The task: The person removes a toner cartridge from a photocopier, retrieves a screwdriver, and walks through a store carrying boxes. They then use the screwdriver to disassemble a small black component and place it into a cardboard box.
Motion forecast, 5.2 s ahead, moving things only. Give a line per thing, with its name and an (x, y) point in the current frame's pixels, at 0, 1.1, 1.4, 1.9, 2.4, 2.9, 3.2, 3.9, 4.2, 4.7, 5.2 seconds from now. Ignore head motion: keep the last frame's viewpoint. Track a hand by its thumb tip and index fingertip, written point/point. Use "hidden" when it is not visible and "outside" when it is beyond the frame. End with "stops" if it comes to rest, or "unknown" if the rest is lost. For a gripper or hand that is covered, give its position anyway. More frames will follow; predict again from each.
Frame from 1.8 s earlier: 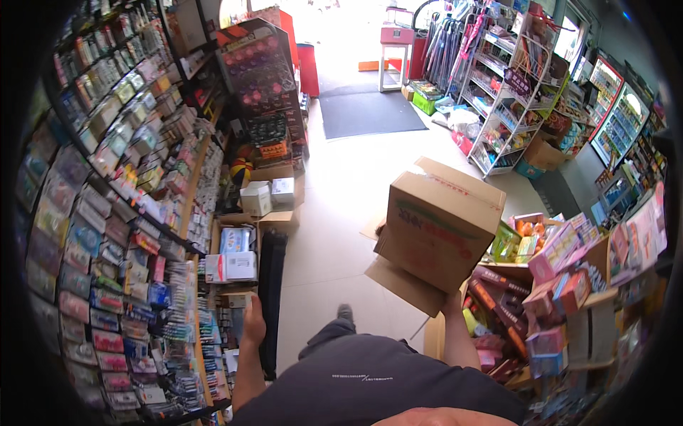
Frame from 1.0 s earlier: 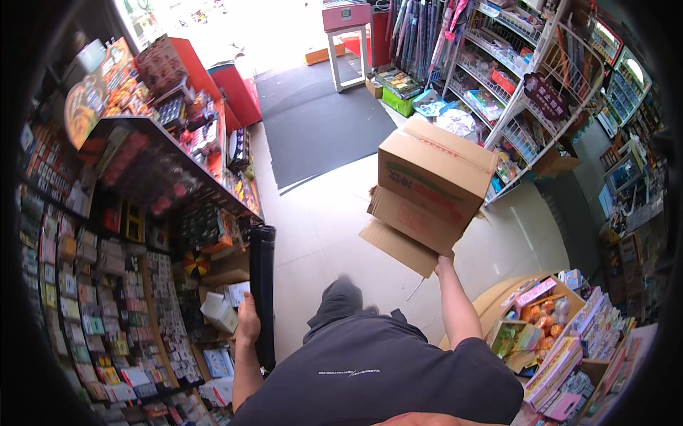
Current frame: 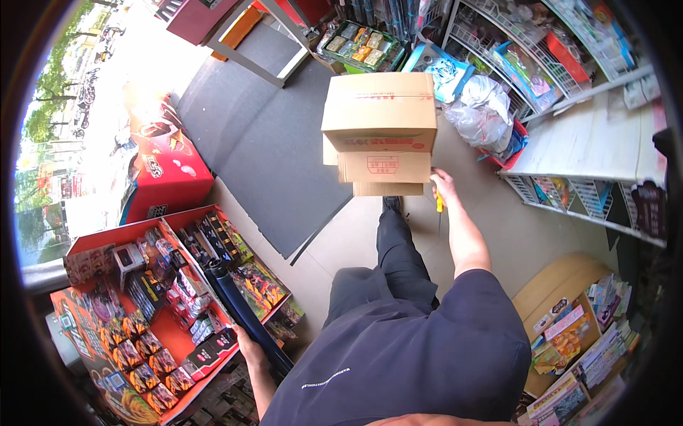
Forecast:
long black and blue toner cartridge: (248, 317) (228, 217) (200, 193) (203, 139) (243, 117) (234, 89) (220, 80) (227, 88) (220, 84) (184, 80) (179, 84)
large cardboard box with colorful print: (380, 122) (387, 74) (333, 62) (300, 81) (296, 87) stops
small cardboard box with red tape: (379, 186) (366, 131) stops
yellow-handled screwdriver: (439, 199) (397, 122) (360, 106) (313, 88) (279, 75) (236, 60) (219, 57) (215, 55) (213, 55) (143, 36) (132, 50)
left hand: (232, 327)/(252, 320) (211, 216)/(228, 231) (185, 195)/(204, 199) (191, 145)/(208, 144) (233, 121)/(249, 124) (230, 107)/(243, 114) (216, 95)/(235, 99) (218, 93)/(238, 90) (208, 85)/(227, 83) (173, 82)/(192, 75) (166, 84)/(190, 80)
right hand: (431, 177)/(431, 168) (405, 93)/(403, 95) (332, 65)/(335, 66) (286, 94)/(288, 94) (283, 102)/(288, 105) (225, 69)/(231, 60) (210, 65)/(218, 56) (222, 91)/(227, 80) (207, 57)/(212, 56) outside/(140, 9) (131, 7)/(132, 27)

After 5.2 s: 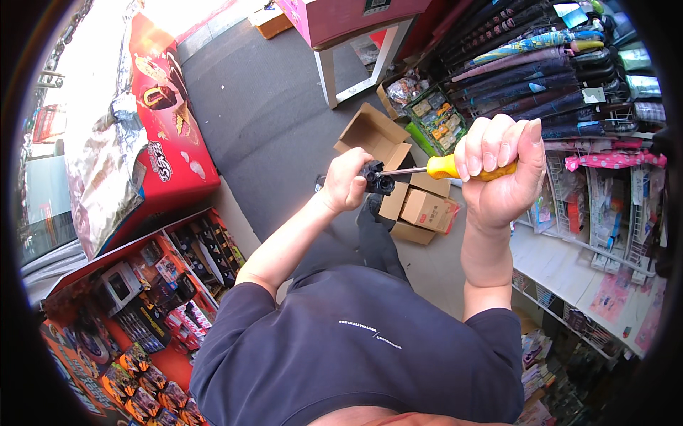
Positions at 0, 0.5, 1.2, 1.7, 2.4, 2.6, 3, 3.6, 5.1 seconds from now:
long black and blue toner cartridge: (372, 179) (366, 177) (354, 180) (353, 186) (353, 207) (345, 208) (288, 242) (278, 266) (267, 266)
yellow-handled screwdriver: (443, 167) (428, 168) (423, 177) (428, 186) (425, 221) (422, 222) (392, 296) (375, 318) (357, 324)
left hand: (367, 180)/(372, 167) (365, 180)/(364, 164) (362, 189)/(354, 166) (354, 192)/(350, 168) (358, 215)/(352, 190) (352, 217)/(344, 192) (333, 267)/(320, 235) (324, 288)/(318, 263) (312, 286)/(305, 263)
right hand: (542, 125)/(507, 163) (441, 128)/(460, 142) (439, 149)/(473, 166) (448, 173)/(471, 171) (439, 226)/(462, 202) (441, 225)/(466, 214) (406, 315)/(410, 307) (387, 333)/(386, 318) (372, 328)/(372, 321)

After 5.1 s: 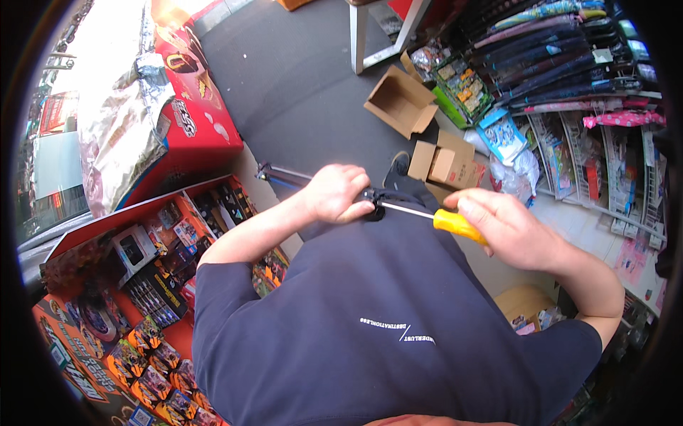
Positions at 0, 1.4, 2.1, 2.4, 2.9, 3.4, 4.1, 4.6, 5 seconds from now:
long black and blue toner cartridge: (318, 190) (308, 158) (343, 151) (343, 150) (342, 145) (351, 144) (344, 107) (349, 21) outside
yellow-handled screwdriver: (442, 219) (428, 166) (431, 127) (429, 123) (486, 95) (383, 137) (370, 100) (400, 22) outside
left hand: (369, 209)/(360, 187) (347, 159)/(340, 142) (342, 147)/(339, 134) (340, 145)/(338, 133) (334, 141)/(338, 131) (348, 141)/(346, 129) (336, 107)/(340, 102) (340, 7)/(341, 18) outside
right hand: (462, 216)/(455, 218) (458, 191)/(448, 132) (464, 147)/(449, 76) (469, 136)/(447, 63) (511, 74)/(510, 31) (362, 142)/(365, 131) (352, 105)/(357, 96) outside outside

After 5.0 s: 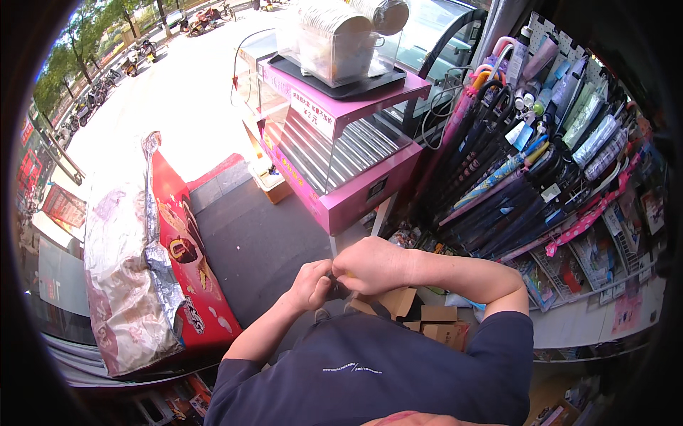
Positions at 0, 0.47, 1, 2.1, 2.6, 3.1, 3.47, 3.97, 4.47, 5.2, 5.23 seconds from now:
long black and blue toner cartridge: (336, 288) (315, 268) (291, 272) (308, 283) (358, 315) (300, 310) (266, 275) (273, 267) (284, 264) stops
yellow-handled screwdriver: (378, 258) (384, 210) (379, 207) (438, 326) (446, 346) (390, 312) (328, 284) (336, 254) (321, 238) (290, 260) (290, 259)
left hand: (331, 280)/(333, 276) (304, 262)/(315, 261) (279, 266)/(291, 265) (299, 279)/(309, 278) (355, 313)/(353, 306) (289, 311)/(299, 304) (257, 273)/(269, 274) (266, 265)/(276, 266) (277, 262)/(286, 264) stops
right hand: (344, 279)/(347, 277) (360, 193)/(361, 196) (359, 187)/(361, 190) (433, 297)/(433, 299) (443, 320)/(442, 321) (372, 290)/(373, 292) (320, 261)/(321, 263) (338, 238)/(338, 239) (309, 225)/(311, 226) (285, 265)/(284, 258) (285, 265)/(285, 257)

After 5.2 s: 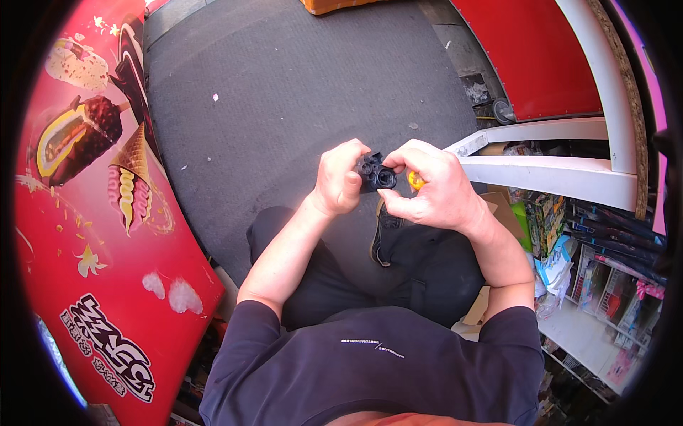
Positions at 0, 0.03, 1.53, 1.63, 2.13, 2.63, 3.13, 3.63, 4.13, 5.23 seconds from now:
long black and blue toner cartridge: (375, 174) (375, 173) (391, 173) (391, 173) (388, 173) (381, 180) (387, 177) (377, 185) (354, 177) (278, 257)
large cardboard box with colorful print: (499, 211) (499, 211) (499, 211) (499, 211) (499, 211) (499, 211) (499, 211) (499, 211) (533, 240) (507, 266)
yellow-handled screwdriver: (415, 180) (416, 180) (421, 175) (421, 176) (444, 161) (434, 136) (438, 153) (433, 151) stops
small black plastic end cap: hidden hidden (399, 165) (399, 166) (418, 150) (418, 105) stops
left hand: (359, 177)/(366, 159) (359, 176)/(367, 159) (380, 176)/(379, 161) (380, 176)/(379, 161) (377, 176)/(377, 159) (366, 182)/(370, 165) (371, 178)/(375, 163) (363, 190)/(369, 171) (330, 175)/(347, 162) (208, 310)/(268, 216)
right hand: (390, 193)/(392, 166) (390, 191)/(393, 165) (407, 190)/(410, 163) (407, 190)/(410, 163) (419, 152)/(419, 143) (434, 93)/(444, 95) (415, 150)/(414, 141) (418, 116)/(414, 111) (488, 223)/(490, 221) (464, 259)/(466, 255)

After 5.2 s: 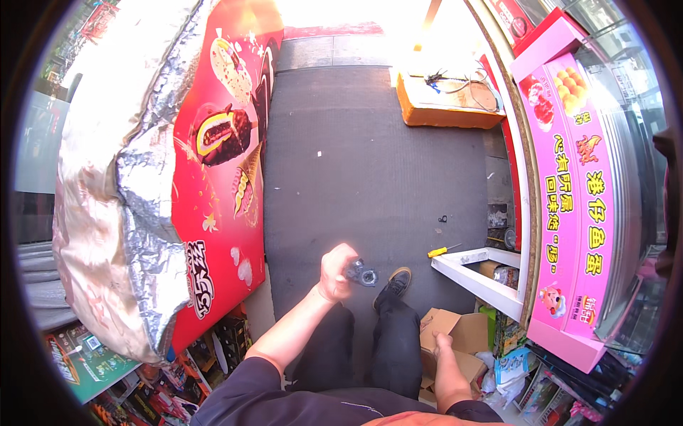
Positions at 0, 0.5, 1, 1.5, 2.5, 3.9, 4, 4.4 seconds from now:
long black and blue toner cartridge: (361, 274) (238, 223) outside (301, 4) (323, 32) (334, 50) stops
large cardboard box with colorful print: (454, 339) (418, 280) (369, 53) (349, 23) (338, 23) stops
left hand: (344, 278)/(357, 261) (189, 225)/(249, 214) outside/(238, 13) outside/(301, 14) (317, 23)/(322, 34) (334, 31)/(335, 47) stops
right hand: (433, 330)/(436, 329) (392, 265)/(393, 263) (345, 94)/(353, 94) (347, 56)/(351, 55) (325, 17)/(322, 16) (343, 30)/(341, 31) stops

